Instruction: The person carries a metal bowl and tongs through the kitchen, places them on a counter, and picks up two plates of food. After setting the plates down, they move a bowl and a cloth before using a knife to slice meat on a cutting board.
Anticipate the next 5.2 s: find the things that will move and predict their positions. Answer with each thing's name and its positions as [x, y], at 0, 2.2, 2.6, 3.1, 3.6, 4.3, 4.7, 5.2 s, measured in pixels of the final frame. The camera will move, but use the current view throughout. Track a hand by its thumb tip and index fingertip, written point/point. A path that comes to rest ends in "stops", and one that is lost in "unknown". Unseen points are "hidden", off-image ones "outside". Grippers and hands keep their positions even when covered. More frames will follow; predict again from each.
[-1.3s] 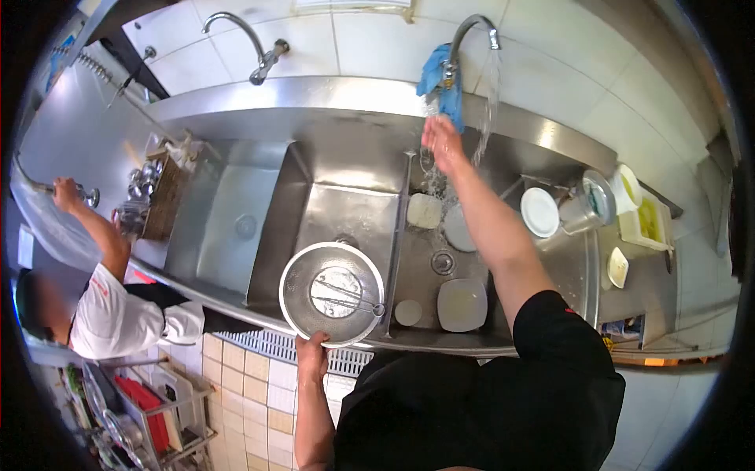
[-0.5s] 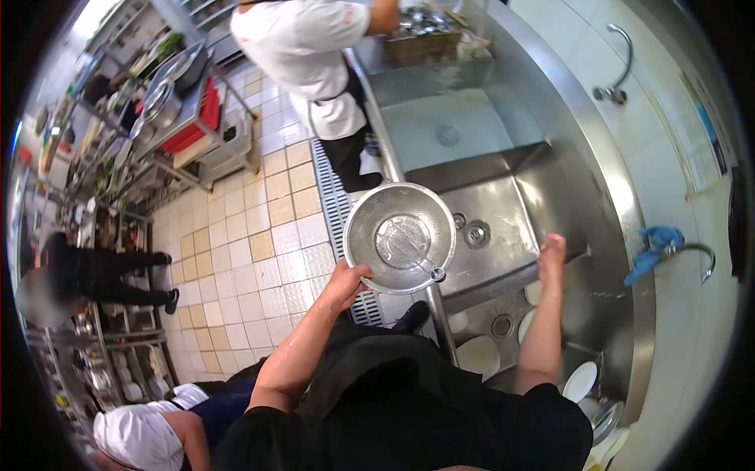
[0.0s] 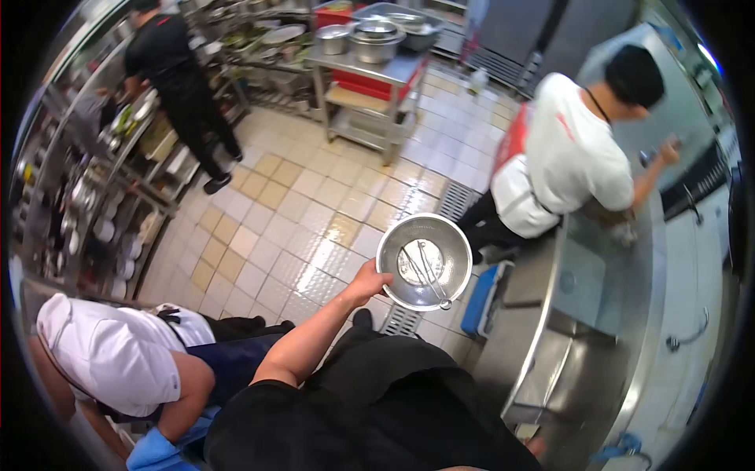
large metal bowl: [423, 261] [121, 215] [111, 213] [108, 180] [98, 176] stops
metal tongs: [426, 276] [125, 209] [115, 208] [112, 178] [102, 175] stops
left hand: [391, 275]/[394, 262] [118, 219]/[119, 221] [105, 219]/[107, 220] [100, 192]/[102, 191] [92, 186]/[93, 189] [89, 196]/[94, 197] [110, 285]/[111, 286] [90, 251]/[92, 252]
right hand: [538, 431]/[532, 433] [208, 162]/[211, 164] [111, 179]/[118, 186] [110, 169]/[114, 167] [101, 164]/[104, 163] [145, 163]/[148, 162] [143, 180]/[146, 181] [149, 147]/[151, 150]

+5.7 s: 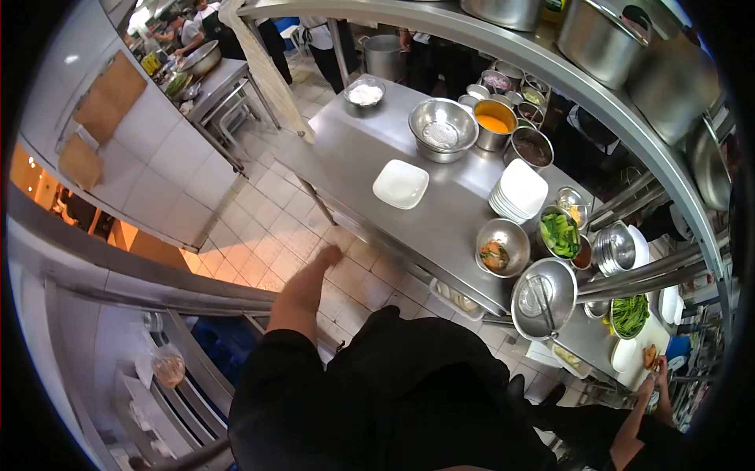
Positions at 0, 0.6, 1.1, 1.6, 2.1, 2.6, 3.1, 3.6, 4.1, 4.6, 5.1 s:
left hand: [338, 257]/[336, 250] [355, 271]/[350, 278] [346, 289]/[342, 294] [364, 270]/[360, 272] [332, 295]/[328, 297] [343, 289]/[343, 285] [362, 289]/[356, 291] [369, 292]/[363, 299] [412, 341]/[405, 343] [433, 350]/[424, 353] [486, 338]/[479, 340]
right hand: [615, 391]/[622, 384] [462, 392]/[465, 392] [446, 398]/[444, 399] [436, 403]/[437, 403] [450, 385]/[450, 385] [439, 398]/[438, 398] [426, 415]/[426, 414] [438, 428]/[437, 428] [434, 457]/[435, 454] [465, 453]/[466, 453] [488, 454]/[487, 454]

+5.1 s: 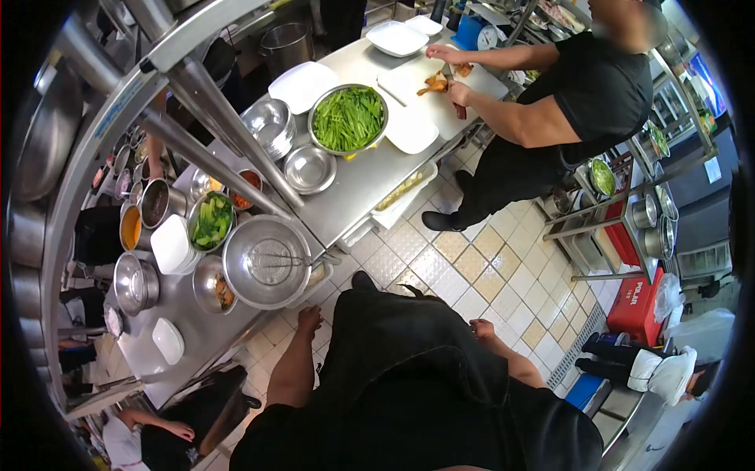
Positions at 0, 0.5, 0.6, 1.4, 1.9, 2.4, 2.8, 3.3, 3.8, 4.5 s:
left hand: [318, 303]/[321, 308] [322, 297]/[326, 304] [324, 302]/[328, 309] [340, 303]/[345, 309] [340, 309]/[347, 312] [335, 309]/[342, 314] [333, 307]/[339, 312] [335, 308]/[342, 316] stops
right hand: [470, 318]/[470, 318] [467, 287]/[465, 288] [470, 276]/[469, 278] [472, 247]/[471, 250] [468, 240]/[467, 242] [468, 246]/[467, 249] stops

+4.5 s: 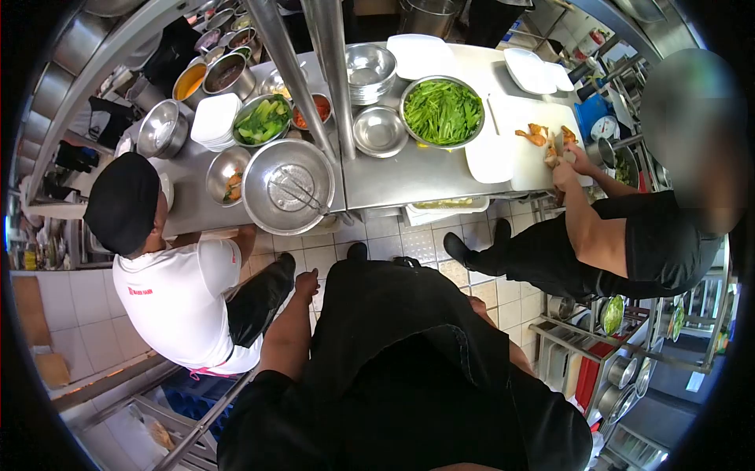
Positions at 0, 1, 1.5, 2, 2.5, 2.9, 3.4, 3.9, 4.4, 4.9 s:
left hand: [317, 267]/[318, 274] [315, 273]/[315, 278] [310, 294]/[308, 293] [323, 302]/[323, 304] [326, 325]/[322, 321] [306, 314]/[306, 311] [284, 323]/[285, 322] [277, 299]/[275, 302] [282, 300]/[279, 302] [289, 313]/[289, 312]
right hand: [463, 294]/[461, 292] [460, 298]/[458, 298] [461, 301]/[459, 301] [471, 296]/[469, 296] [472, 294]/[470, 294] [459, 301]/[460, 304] [444, 296]/[442, 297] [436, 319]/[434, 319] [437, 322]/[437, 321] [446, 310]/[447, 309]

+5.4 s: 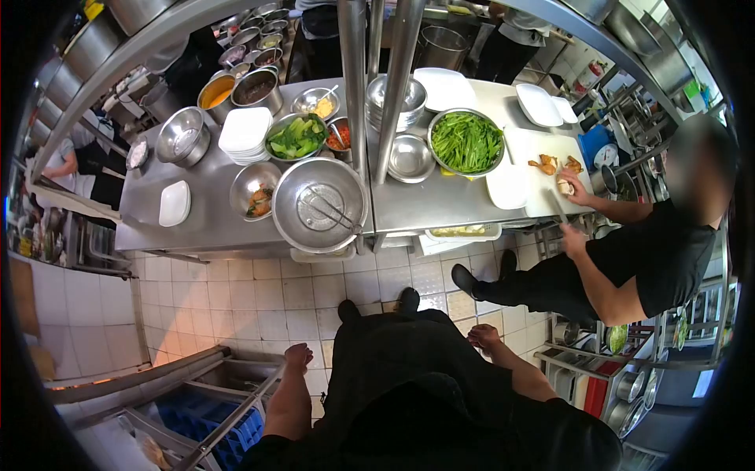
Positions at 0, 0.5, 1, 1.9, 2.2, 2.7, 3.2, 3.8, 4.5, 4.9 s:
left hand: [308, 343]/[304, 344] [307, 342]/[308, 341] [305, 338]/[307, 338] [312, 323]/[312, 326] [317, 335]/[315, 332] [320, 339]/[319, 338] [326, 337]/[323, 334] stops
right hand: [471, 327]/[472, 327] [468, 331]/[468, 329] [462, 331]/[462, 329] [452, 338]/[451, 336] stops

